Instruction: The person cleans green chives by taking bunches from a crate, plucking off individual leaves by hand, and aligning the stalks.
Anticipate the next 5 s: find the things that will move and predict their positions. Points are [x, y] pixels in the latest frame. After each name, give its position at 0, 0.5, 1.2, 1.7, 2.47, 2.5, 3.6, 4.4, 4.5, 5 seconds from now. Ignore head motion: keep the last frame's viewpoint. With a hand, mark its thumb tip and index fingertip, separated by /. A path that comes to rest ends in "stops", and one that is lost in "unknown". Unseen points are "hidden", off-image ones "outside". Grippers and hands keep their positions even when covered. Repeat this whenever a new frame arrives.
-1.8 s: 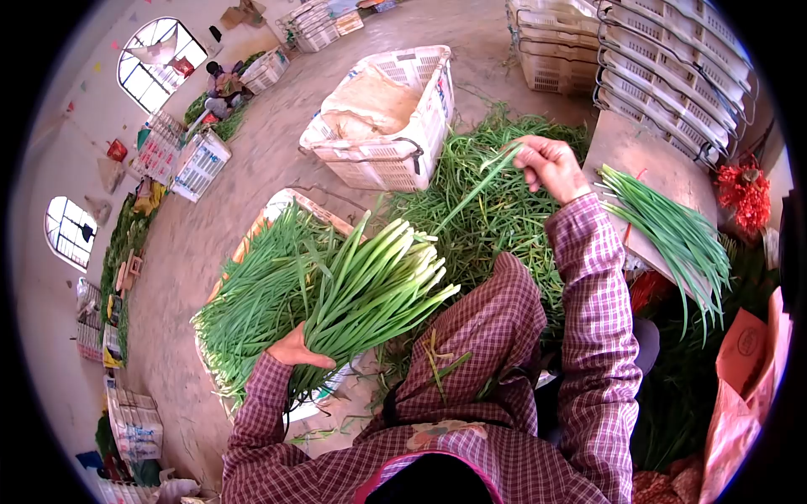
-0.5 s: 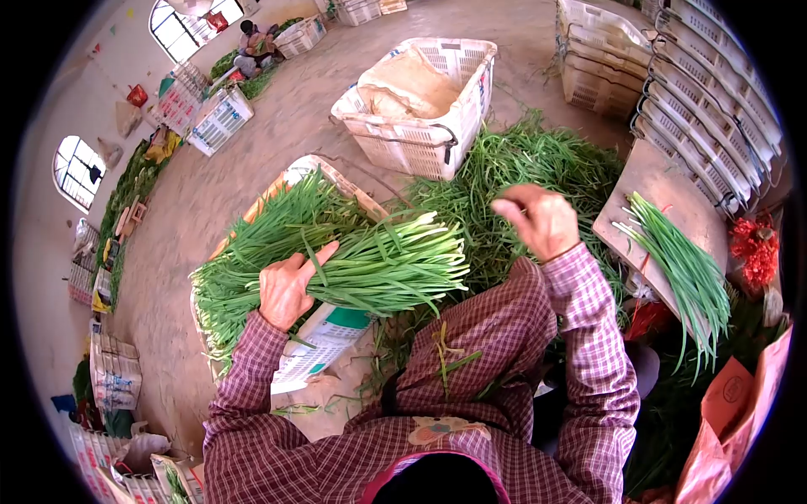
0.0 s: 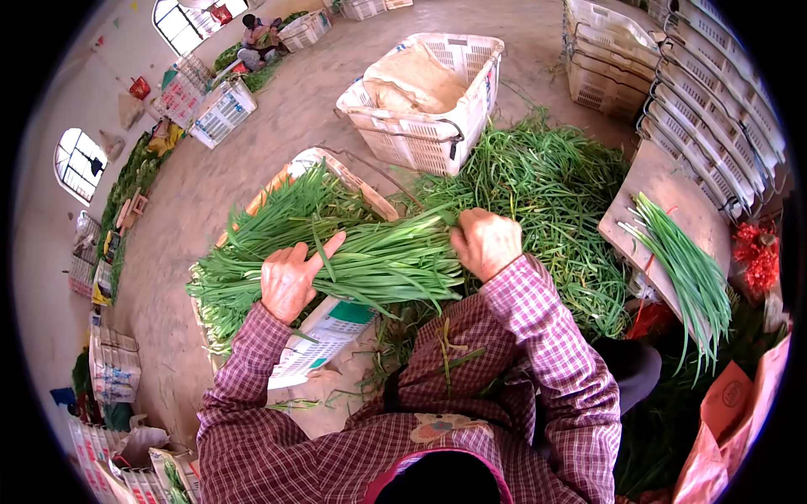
bunch of green chives: [372, 265] [380, 264] [361, 253] [369, 256] [357, 253] [357, 254] [366, 260] [361, 264] [362, 264] [372, 274]
left hand: [302, 275]/[343, 232] [313, 273]/[349, 232] [291, 274]/[314, 229] [310, 272]/[328, 231] [312, 267]/[312, 229] [311, 267]/[312, 228] [311, 268]/[313, 233] [293, 278]/[318, 233] [294, 278]/[319, 233] [298, 278]/[334, 242]
right hand: [458, 229]/[467, 231] [490, 215]/[502, 219] [526, 222]/[529, 217] [434, 225]/[447, 225] [435, 245]/[436, 241] [426, 249]/[427, 244] [453, 234]/[442, 219] [423, 262]/[444, 257] [437, 252]/[450, 253] [433, 230]/[440, 223]

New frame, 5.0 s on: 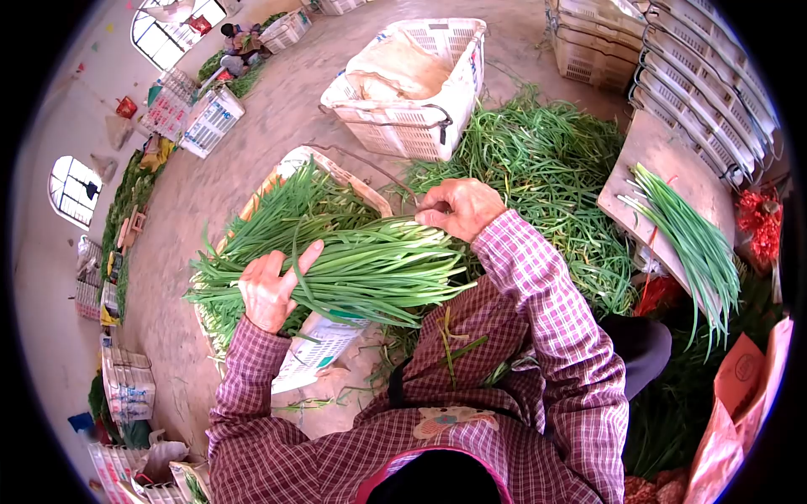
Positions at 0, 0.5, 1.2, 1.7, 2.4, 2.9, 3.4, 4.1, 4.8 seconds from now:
bunch of green chives: [363, 270] [368, 275] [368, 277] [369, 281] [370, 282] [369, 280] [362, 279] [352, 281] [345, 284]
left hand: [289, 281]/[320, 241] [301, 274]/[332, 243] [302, 283]/[339, 245] [311, 278]/[340, 250] [310, 285]/[335, 252] [311, 279]/[343, 249] [303, 279]/[332, 251] [295, 284]/[323, 254] [296, 282]/[325, 255]
right hand: [422, 218]/[429, 211] [457, 192]/[459, 179] [412, 232]/[413, 227] [413, 225]/[409, 221] [458, 197]/[452, 200] [410, 252]/[423, 246] [475, 202]/[477, 198] [416, 242]/[419, 240] [405, 250]/[407, 245]

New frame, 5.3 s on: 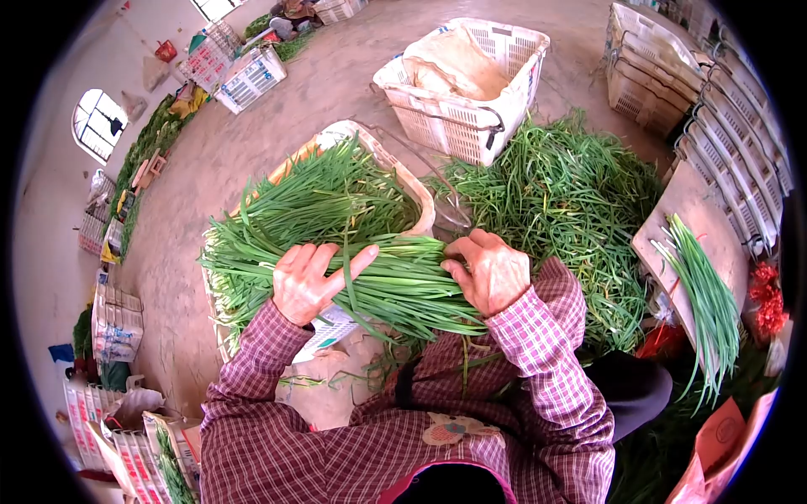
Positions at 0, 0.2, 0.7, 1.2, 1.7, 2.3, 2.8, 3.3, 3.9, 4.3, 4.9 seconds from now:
bunch of green chives: [388, 283] [387, 287] [389, 288] [392, 286] [383, 250] [410, 262] [406, 264] [415, 275] [413, 280] [411, 285] [409, 287]
left hand: [336, 271]/[376, 246] [336, 274]/[373, 249] [344, 271]/[375, 250] [334, 270]/[373, 243] [331, 263]/[331, 222] [384, 321]/[392, 313] [385, 329]/[398, 321] [390, 340]/[406, 317] [386, 343]/[403, 324] [393, 344]/[403, 332] [383, 350]/[395, 334]
right hand: [450, 262]/[456, 256] [444, 262]/[445, 254] [444, 262]/[455, 257] [458, 247]/[458, 244] [562, 223]/[560, 220] [543, 238]/[538, 227] [528, 251]/[528, 238] [484, 221]/[484, 209] [616, 184]/[618, 178] [448, 241]/[450, 228] [622, 172]/[626, 153]

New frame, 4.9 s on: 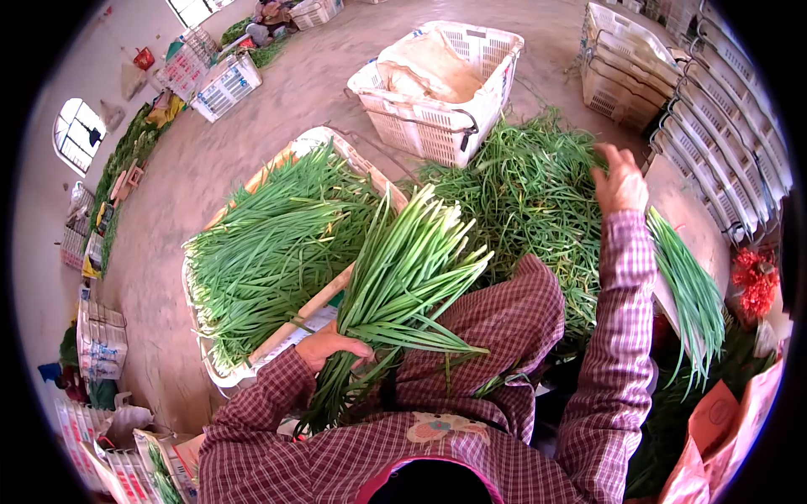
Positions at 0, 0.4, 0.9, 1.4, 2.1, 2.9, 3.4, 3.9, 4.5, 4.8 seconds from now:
bunch of green chives: [388, 290] [391, 284] [386, 284] [392, 283] [385, 282] [345, 258] [409, 248] [454, 273] [463, 297] [439, 307]
left hand: [366, 353]/[378, 337] [371, 350]/[379, 330] [365, 349]/[373, 320] [369, 354]/[380, 328] [365, 352]/[377, 324] [345, 323]/[352, 309] [437, 312]/[444, 297] [409, 390]/[434, 359] [360, 271]/[388, 250] [347, 267]/[363, 235]
right hand: [596, 168]/[600, 149] [445, 230]/[457, 232] [588, 168]/[593, 164] [488, 200]/[490, 209] [440, 254]/[451, 251] [451, 308]/[454, 322] [457, 227]/[385, 228] [496, 271]/[429, 284] [495, 291]/[434, 303] [446, 325]/[419, 294]

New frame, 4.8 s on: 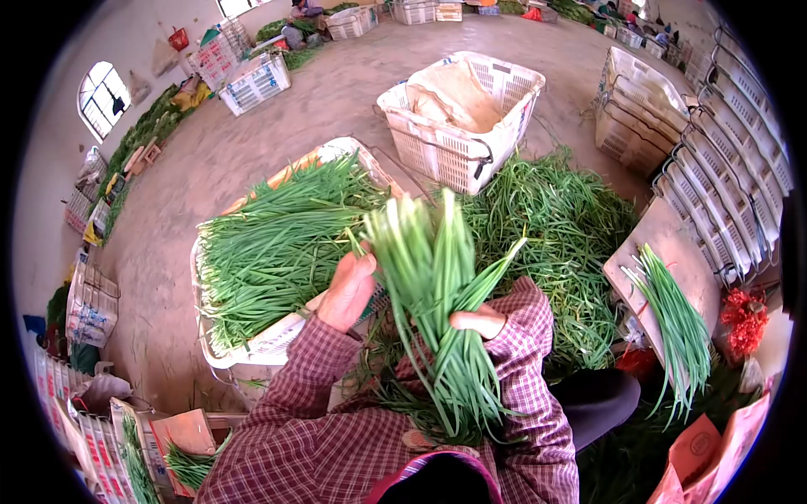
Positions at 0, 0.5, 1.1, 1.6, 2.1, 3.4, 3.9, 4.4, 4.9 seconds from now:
bunch of green chives: [444, 309] [427, 336] [430, 337] [426, 336] [433, 336] [417, 337] [415, 343] [438, 333] [444, 335]
left hand: [370, 258]/[384, 235] [366, 276]/[421, 243] [365, 272]/[420, 244] [377, 245]/[421, 246] [397, 273]/[418, 249] [392, 283]/[417, 264] [416, 294]/[422, 258] [429, 280]/[431, 263] [442, 280]/[438, 259]
right hand: [449, 324]/[426, 297] [438, 359]/[432, 299] [474, 291]/[488, 263] [480, 219]/[475, 212] [435, 261]/[429, 246] [419, 236]/[418, 226] [402, 280]/[404, 243] [432, 266]/[431, 243] [437, 263]/[438, 244]

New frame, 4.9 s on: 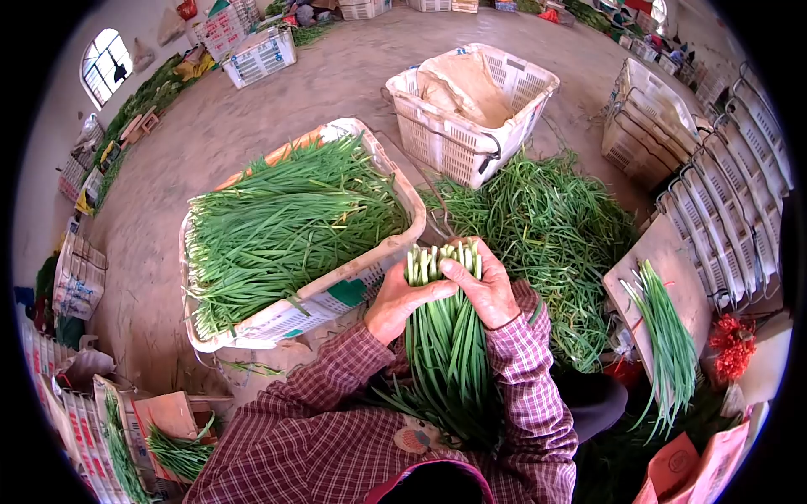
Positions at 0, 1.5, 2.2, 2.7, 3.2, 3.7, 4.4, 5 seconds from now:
bunch of green chives: [448, 340] [593, 314] [464, 329] [473, 362] [463, 291] [393, 170] [448, 171] [487, 340]
left hand: [451, 284]/[446, 259] [258, 141]/[258, 137] [461, 243]/[491, 220] [437, 293]/[483, 267] [453, 157]/[470, 137] [327, 44]/[328, 37] [464, 68]/[454, 50] [514, 429]/[520, 424]
right hand: [446, 264]/[449, 244] [699, 237]/[699, 228] [484, 241]/[515, 192] [453, 282]/[441, 252] [468, 274]/[491, 181] [543, 262]/[543, 249] [456, 298]/[454, 297] [589, 365]/[588, 358]

